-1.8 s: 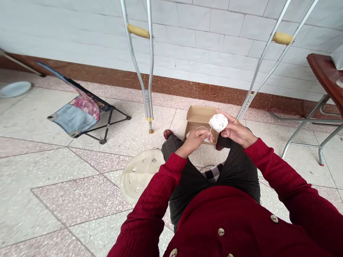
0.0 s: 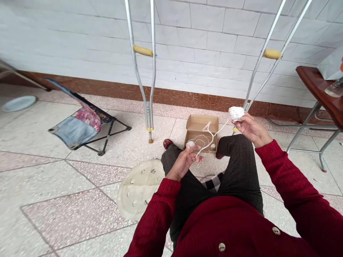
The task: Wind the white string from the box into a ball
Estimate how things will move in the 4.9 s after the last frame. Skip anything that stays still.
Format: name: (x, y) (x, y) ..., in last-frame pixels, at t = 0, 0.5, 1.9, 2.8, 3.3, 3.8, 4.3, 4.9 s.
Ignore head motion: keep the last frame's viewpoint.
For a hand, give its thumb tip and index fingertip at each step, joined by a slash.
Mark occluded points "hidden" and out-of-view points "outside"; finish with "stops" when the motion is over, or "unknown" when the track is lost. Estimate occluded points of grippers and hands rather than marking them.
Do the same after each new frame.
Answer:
large ball of white string: (236, 114) (267, 108) (219, 130) (214, 146) (216, 123) (212, 148) (212, 146) (221, 131)
left hand: (193, 147)/(203, 149) (175, 136)/(177, 142) (212, 147)/(210, 156) (210, 138)/(208, 146) (216, 147)/(213, 157) (205, 141)/(204, 149) (206, 146)/(208, 151) (202, 139)/(205, 137)
right hand: (238, 118)/(238, 110) (266, 109)/(268, 108) (221, 135)/(218, 126) (218, 151)/(213, 142) (219, 127)/(216, 119) (215, 155)/(211, 144) (215, 153)/(209, 139) (223, 139)/(218, 123)

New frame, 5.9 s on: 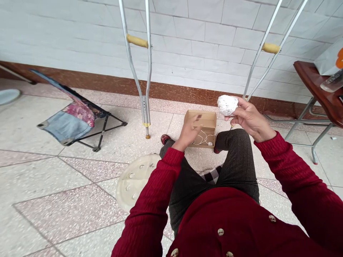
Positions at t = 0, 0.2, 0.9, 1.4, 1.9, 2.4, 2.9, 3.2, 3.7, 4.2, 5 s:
large ball of white string: (227, 105) (216, 112) (213, 142) (221, 113) (219, 128) (215, 141) (219, 114) (211, 142) (214, 130) (210, 142) (213, 140)
left hand: (202, 125)/(202, 114) (219, 118)/(220, 115) (205, 128)/(204, 137) (216, 144)/(212, 154) (211, 136)/(211, 143) (202, 134)/(202, 142) (214, 143)/(211, 152) (202, 130)/(201, 139) (210, 144)/(210, 153) (205, 136)/(204, 143) (209, 142)/(207, 151)
right hand: (229, 112)/(225, 100) (220, 117)/(215, 102) (216, 146)/(209, 137) (220, 119)/(223, 111) (222, 135)/(215, 124) (218, 146)/(214, 137) (218, 122)/(219, 111) (216, 148)/(210, 139) (217, 136)/(215, 127) (213, 149)/(209, 137) (214, 145)/(212, 136)

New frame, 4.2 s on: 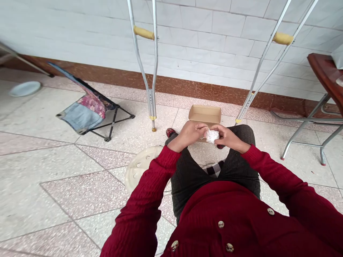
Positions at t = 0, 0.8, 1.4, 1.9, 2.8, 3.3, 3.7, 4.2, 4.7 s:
large ball of white string: (212, 136) (215, 134) (221, 118) (220, 139) (217, 136) (216, 131) (218, 127) (214, 133) (222, 111)
left hand: (208, 129)/(206, 136) (212, 135)/(209, 144) (216, 139)/(213, 148) (212, 128)/(210, 136) (211, 126)/(210, 134) (212, 135)/(209, 143) (211, 126)/(211, 133) (211, 131)/(209, 138) (215, 134)/(214, 142)
right hand: (215, 143)/(211, 130) (216, 139)/(215, 130) (219, 124)/(223, 116) (224, 142)/(217, 134) (221, 142)/(216, 132) (218, 132)/(218, 123) (222, 134)/(219, 123) (217, 136)/(214, 128) (222, 115)/(224, 110)

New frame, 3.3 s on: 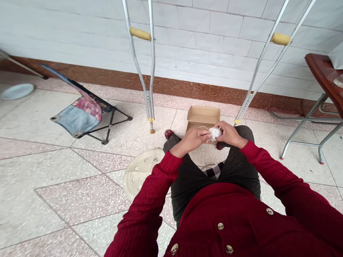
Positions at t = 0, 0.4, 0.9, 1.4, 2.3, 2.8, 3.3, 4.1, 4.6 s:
large ball of white string: (215, 133) (217, 130) (214, 135) (221, 113) (222, 120) (213, 140) (220, 122) (219, 121) (209, 144)
left hand: (212, 138)/(209, 146) (210, 129)/(211, 136) (210, 134)/(208, 141) (215, 136)/(213, 145) (215, 144)/(213, 152) (211, 129)/(210, 134) (215, 142)/(214, 148) (217, 138)/(218, 142) (205, 135)/(206, 141)
right hand: (217, 134)/(217, 125) (221, 138)/(219, 125) (216, 138)/(214, 130) (222, 118)/(223, 112) (222, 121)/(222, 115) (217, 145)/(211, 135) (218, 127)/(223, 119) (221, 123)/(220, 112) (213, 147)/(206, 137)

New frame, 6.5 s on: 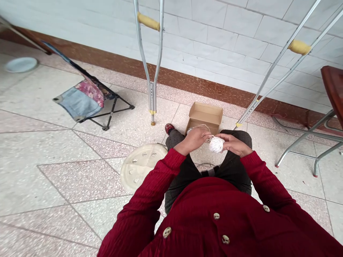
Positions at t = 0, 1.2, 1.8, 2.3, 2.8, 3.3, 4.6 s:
large ball of white string: (217, 144) (221, 131) (215, 152) (223, 121) (218, 143) (215, 138) (233, 131)
left hand: (212, 135)/(211, 140) (212, 135)/(212, 141) (209, 137)/(208, 142) (214, 146)/(215, 150) (211, 136)/(210, 142) (209, 153)/(207, 160) (195, 130)/(198, 126)
right hand: (220, 148)/(213, 140) (225, 136)/(220, 120) (220, 157)/(211, 144) (224, 124)/(228, 116) (222, 147)/(217, 137) (214, 142)/(218, 134) (235, 133)/(236, 126)

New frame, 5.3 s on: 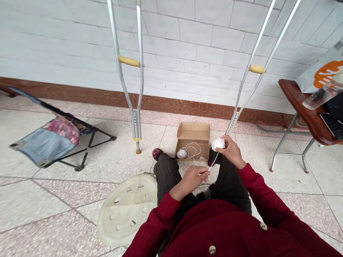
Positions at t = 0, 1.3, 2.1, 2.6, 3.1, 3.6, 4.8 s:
large ball of white string: (219, 144) (212, 151) (209, 153) (211, 167) (219, 142) (230, 126) (205, 160)
left hand: (209, 171)/(207, 181) (209, 178)/(206, 188) (206, 175)/(202, 185) (202, 163)/(206, 163) (191, 161)/(195, 159) (192, 168)/(189, 178) (200, 167)/(199, 175)
right hand: (216, 150)/(220, 140) (212, 155)/(215, 146) (209, 158)/(211, 149) (216, 172)/(210, 158) (222, 143)/(219, 135) (233, 128)/(232, 122) (207, 166)/(205, 155)

